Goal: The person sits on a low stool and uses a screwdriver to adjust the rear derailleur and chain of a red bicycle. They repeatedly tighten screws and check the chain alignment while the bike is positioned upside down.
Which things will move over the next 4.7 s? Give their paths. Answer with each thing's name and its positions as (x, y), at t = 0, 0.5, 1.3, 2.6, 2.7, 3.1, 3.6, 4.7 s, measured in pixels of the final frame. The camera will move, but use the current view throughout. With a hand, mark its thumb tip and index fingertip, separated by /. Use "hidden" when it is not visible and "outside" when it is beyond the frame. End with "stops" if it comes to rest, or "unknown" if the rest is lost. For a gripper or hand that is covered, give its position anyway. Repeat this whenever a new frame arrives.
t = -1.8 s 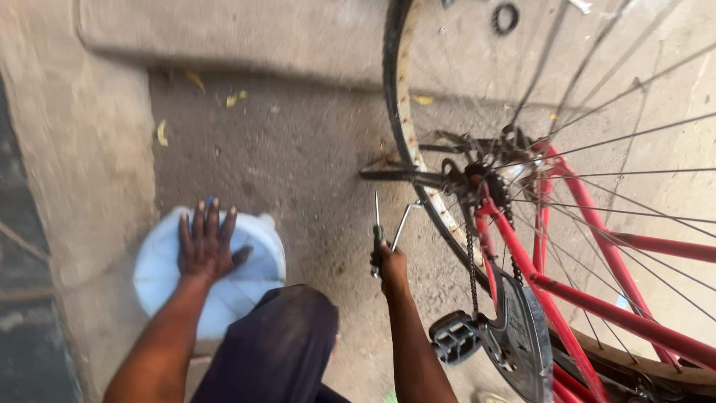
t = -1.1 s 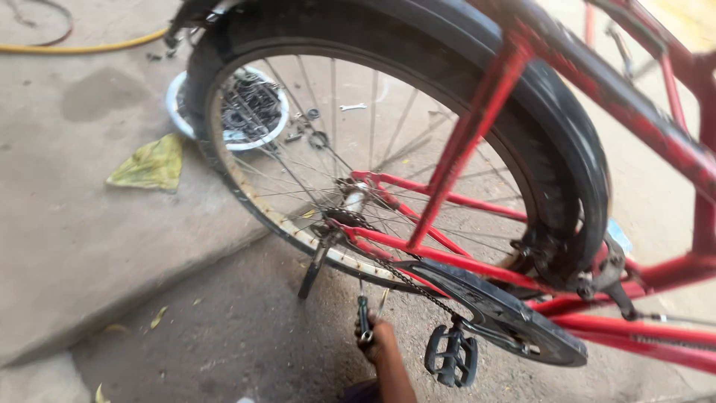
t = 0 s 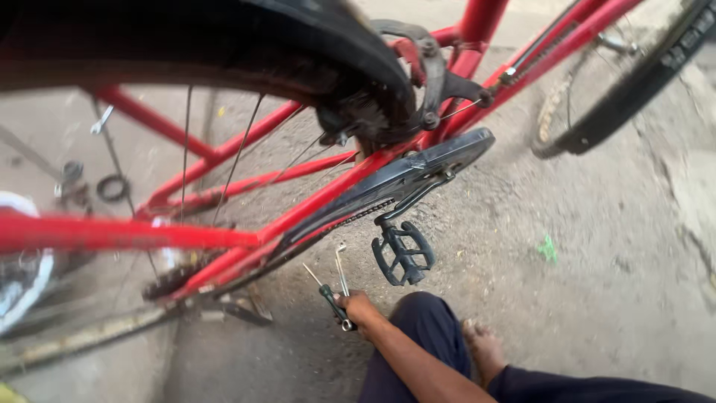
green-handled screwdriver: (326, 291) (353, 307) (378, 293) stops
silver offset ring wrench: (342, 282) (367, 298) (409, 288) (457, 281) stops
small dark metal clamp: hidden hidden hidden (392, 299) (392, 299) (387, 305) (380, 315) (356, 323)
left hand: (239, 371)/(183, 374) (250, 358)/(197, 372) (244, 378)/(196, 394) (383, 289)/(386, 289) (379, 282)/(385, 267) (399, 300)/(400, 295) (379, 303)/(379, 301) (361, 314)/(361, 317)
right hand: (335, 299)/(333, 306) (359, 309)/(356, 314) (399, 290)/(391, 290) (445, 286)/(440, 279) (445, 284)/(440, 277) (444, 285)/(434, 282) (386, 313)/(385, 307) (372, 325)/(371, 323)

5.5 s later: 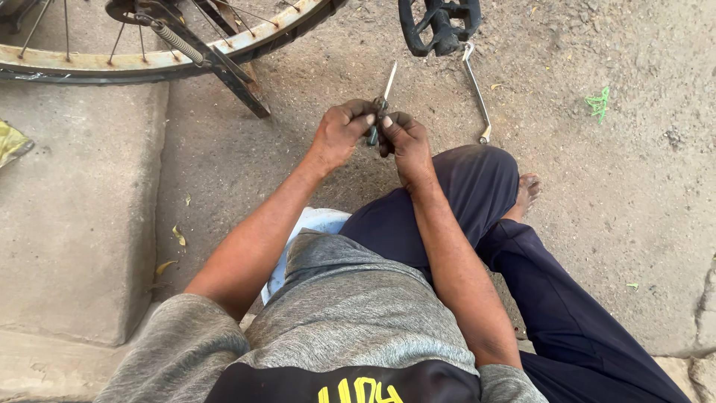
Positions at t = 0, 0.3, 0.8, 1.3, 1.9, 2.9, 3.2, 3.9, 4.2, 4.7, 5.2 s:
small dark metal clamp: (378, 123) (377, 133) (376, 135) (388, 128) (390, 130) (400, 141) (388, 134) outside outside outside outside
left hand: (371, 116)/(376, 112) (362, 114)/(373, 102) (365, 116)/(372, 109) (378, 120)/(387, 118) (382, 119)/(389, 125) (389, 130)/(395, 131) (391, 144)/(393, 139) outside outside outside (266, 14)/(265, 17)
right hand: (385, 117)/(381, 126) (381, 126)/(375, 133) (381, 131)/(371, 137) (406, 119)/(392, 121) (404, 117)/(399, 107) (404, 115)/(403, 117) (394, 128)/(398, 125) (407, 125)/(404, 127) (406, 128)/(401, 129) (396, 130)/(396, 133) (394, 132)/(394, 133)

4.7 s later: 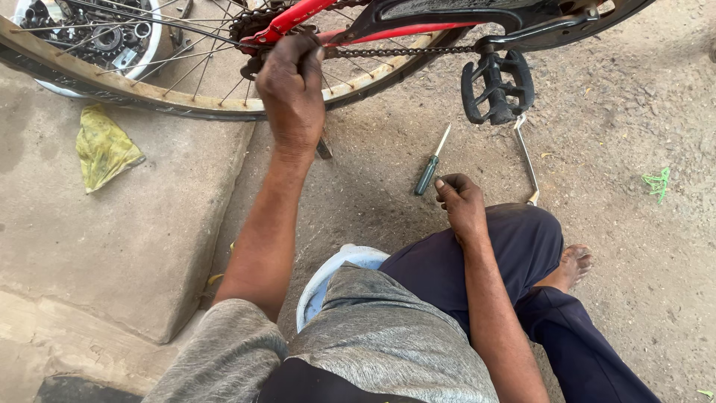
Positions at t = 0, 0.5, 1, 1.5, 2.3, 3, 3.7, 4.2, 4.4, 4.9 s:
small dark metal clamp: (315, 41) (336, 49) (336, 45) (341, 43) (335, 41) (335, 41) (323, 38) (312, 35) stops
left hand: (316, 44)/(315, 42) (338, 79)/(336, 80) (340, 71)/(327, 64) (355, 71)/(344, 50) (330, 54)/(339, 52) (342, 54)/(345, 54) (347, 95)/(344, 86) (440, 174)/(440, 174) (432, 171)/(432, 170) (430, 163)/(425, 165)
right hand: (437, 181)/(437, 183) (435, 182)/(435, 183) (433, 182)/(433, 183) (433, 183)/(435, 183) (430, 182)/(432, 182) (433, 186)/(434, 187) (513, 171)/(514, 164) (489, 176)/(484, 171) (479, 173)/(473, 171) (431, 174)/(435, 165)

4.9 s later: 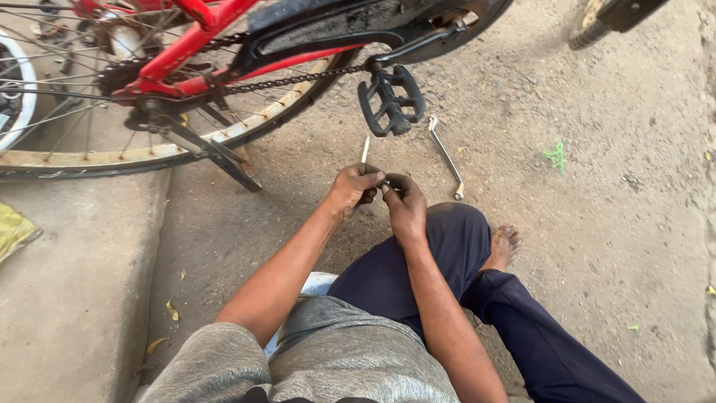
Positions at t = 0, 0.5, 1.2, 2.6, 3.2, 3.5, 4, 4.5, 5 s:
small dark metal clamp: (216, 90) (216, 90) (216, 90) (216, 90) (234, 90) (240, 94) (239, 89) (243, 77) (243, 77)
small silver bolt: (385, 184) (375, 188) (368, 183) (350, 162) (318, 145) (286, 109) (280, 106) (283, 100) hidden
left hand: (381, 175)/(378, 178) (376, 170)/(375, 181) (352, 171)/(367, 171) (263, 104)/(256, 91) (281, 110)/(269, 96) (278, 107)/(274, 97) (276, 110)/(270, 99) (264, 111)/(269, 94) (275, 111)/(285, 95)
right hand: (384, 186)/(387, 177) (372, 193)/(383, 188) (366, 193)/(375, 188) (348, 169)/(359, 164) (319, 152)/(326, 142) (289, 117)/(299, 108) (280, 113)/(285, 101) (286, 105)/(293, 96) (289, 92)/(296, 95)

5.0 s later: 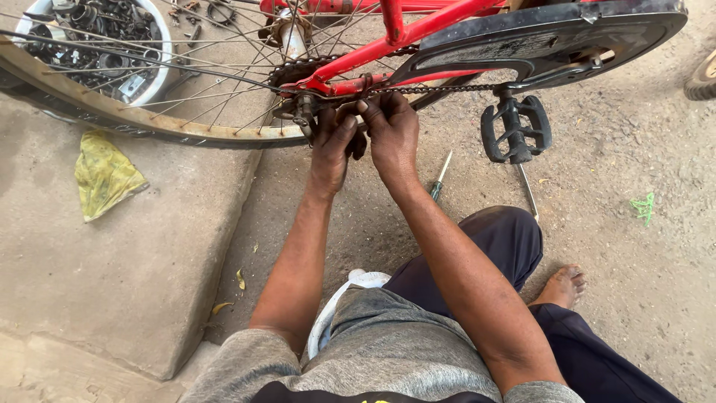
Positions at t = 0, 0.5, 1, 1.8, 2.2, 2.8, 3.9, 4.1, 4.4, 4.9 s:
small dark metal clamp: (366, 85) (340, 93) (327, 100) (329, 95) (319, 98) (328, 96) (341, 90) (336, 88) (333, 86) (347, 82)
left hand: (351, 117)/(360, 103) (336, 115)/(344, 97) (317, 115)/(341, 98) (334, 102)/(339, 100) (326, 106)/(333, 99) (325, 112)/(331, 95) (334, 104)/(338, 97) (332, 106)/(335, 93) (329, 111)/(332, 94) (312, 109)/(337, 83)
right hand: (363, 101)/(368, 105) (367, 94)/(362, 102) (366, 91)/(364, 101) (349, 101)/(352, 97) (343, 104)/(350, 99) (350, 95)/(351, 88) (348, 98)/(349, 100) (350, 106)/(363, 109) (344, 99)/(355, 99) (352, 96)/(356, 93)

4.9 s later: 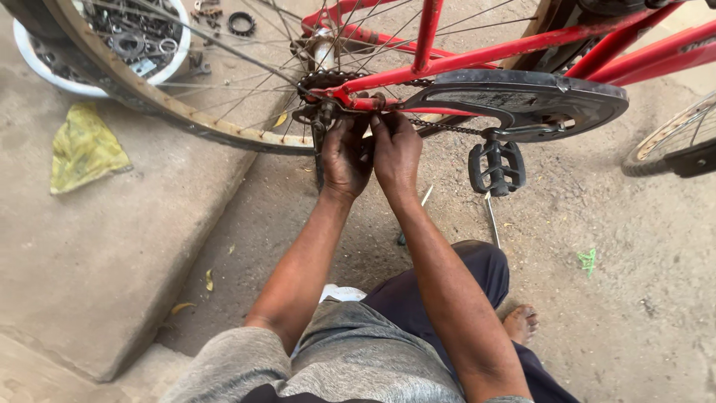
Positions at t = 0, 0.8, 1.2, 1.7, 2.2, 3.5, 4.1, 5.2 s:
black bicycle pedal with crank: (496, 168) (496, 168) (496, 168) (496, 168) (481, 154) (478, 181) (484, 186) (484, 186)
small dark metal clamp: (378, 103) (382, 104) (380, 105) (374, 108) (375, 107) (358, 121) (358, 121) hidden
left hand: (340, 121)/(365, 103) (354, 114)/(365, 99) (357, 113)/(370, 101) (352, 116)/(357, 103) (370, 117)/(358, 102) (346, 166)/(341, 158) (294, 248)/(282, 224) (274, 246)/(243, 229)
right hand: (376, 116)/(379, 115) (377, 114)/(373, 114) (375, 117)/(374, 114) (383, 160)/(385, 158) (456, 163)/(504, 140) (450, 207)/(471, 197) (405, 201)/(412, 191) (371, 123)/(374, 119)

